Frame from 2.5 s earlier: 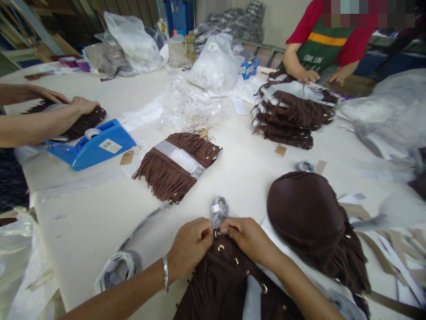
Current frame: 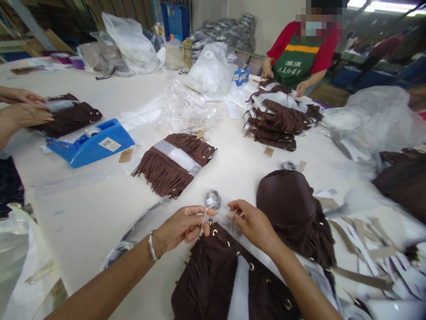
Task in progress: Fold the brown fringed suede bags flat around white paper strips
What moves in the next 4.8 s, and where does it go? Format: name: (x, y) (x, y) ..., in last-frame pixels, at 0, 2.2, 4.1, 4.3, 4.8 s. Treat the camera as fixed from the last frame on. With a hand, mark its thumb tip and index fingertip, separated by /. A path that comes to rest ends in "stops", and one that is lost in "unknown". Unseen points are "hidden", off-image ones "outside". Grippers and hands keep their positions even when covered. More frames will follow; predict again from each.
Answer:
brown fringed suede bag with gold eyelets: (230, 283) (232, 271) (217, 249) (238, 282) (248, 280)
plastic-wrapped coiled strap: (212, 200) (212, 200) (223, 214) (224, 214) (230, 216)
brown hang tag with string: hidden (186, 204) (170, 229) stops
left hand: (208, 219)/(215, 216) (194, 210)/(190, 209) (216, 227)/(221, 222) (216, 221)/(220, 217) (222, 225)/(222, 211)
right hand: (230, 216)/(226, 208) (213, 232)/(215, 221) (218, 219)/(219, 219) (225, 216)/(223, 211) (230, 217)/(224, 211)

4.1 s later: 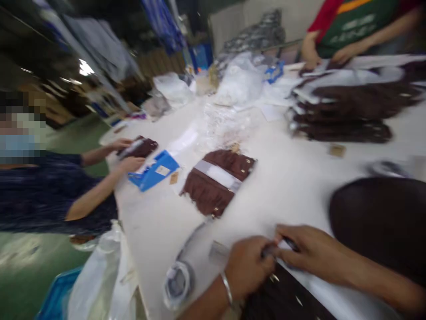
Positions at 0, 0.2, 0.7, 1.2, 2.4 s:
brown fringed suede bag with gold eyelets: (283, 298) outside outside outside outside
plastic-wrapped coiled strap: (283, 246) (286, 246) (300, 250) (304, 251) (349, 291)
left hand: (276, 263)/(280, 255) (274, 253)/(279, 248) (284, 262)/(280, 240) (281, 268)/(281, 250) (307, 295)/(304, 297)
right hand: (277, 252)/(278, 253) (287, 249)/(281, 240) (294, 252)/(283, 241) (299, 258)/(292, 250) (340, 289)/(310, 255)

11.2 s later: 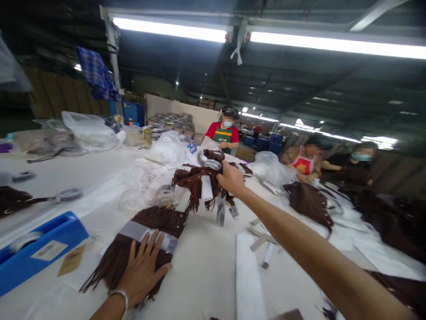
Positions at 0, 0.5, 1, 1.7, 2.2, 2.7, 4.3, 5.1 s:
brown fringed suede bag with rounded base: (200, 180) (203, 204) (214, 200) (204, 216) (205, 211) (207, 205) stops
right hand: (219, 175)/(222, 166) (215, 225)/(214, 213) (229, 218)/(224, 211) (227, 234)/(219, 223) unknown

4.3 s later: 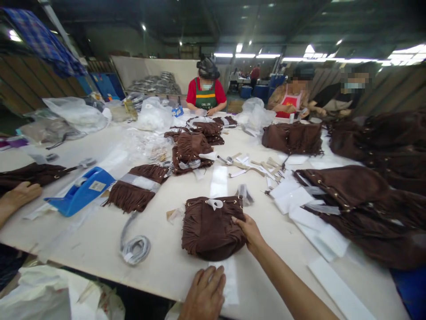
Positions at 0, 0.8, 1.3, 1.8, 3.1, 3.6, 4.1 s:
brown fringed suede bag with gold eyelets: (213, 228) (210, 216) (209, 218) (213, 215) (220, 201) (218, 202) (220, 197)
plastic-wrapped coiled strap: (244, 194) (244, 194) (244, 194) (244, 188) (256, 176) (254, 172) (228, 180)
left hand: (223, 295)/(226, 279) (225, 298)/(230, 281) (218, 271)/(223, 254) (218, 239)/(230, 222) (247, 193)/(245, 196) (225, 194)/(226, 194) (231, 195)/(230, 198)
right hand: (232, 217)/(233, 214) (230, 211)/(230, 209) (236, 212)/(239, 211) (245, 189)/(247, 194) (260, 170)/(261, 171) (256, 165)/(257, 168) (224, 177)/(223, 177)

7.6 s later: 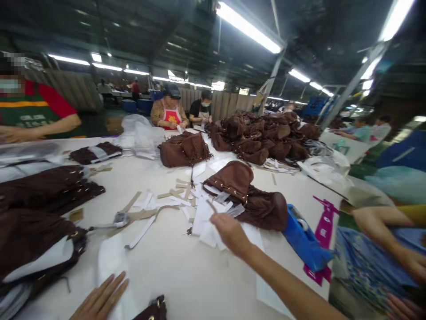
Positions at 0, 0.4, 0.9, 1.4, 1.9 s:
brown fringed suede bag with gold eyelets: (152, 311) (152, 311) outside outside outside
right hand: (217, 225)/(211, 223) (236, 218)/(231, 209) outside outside outside

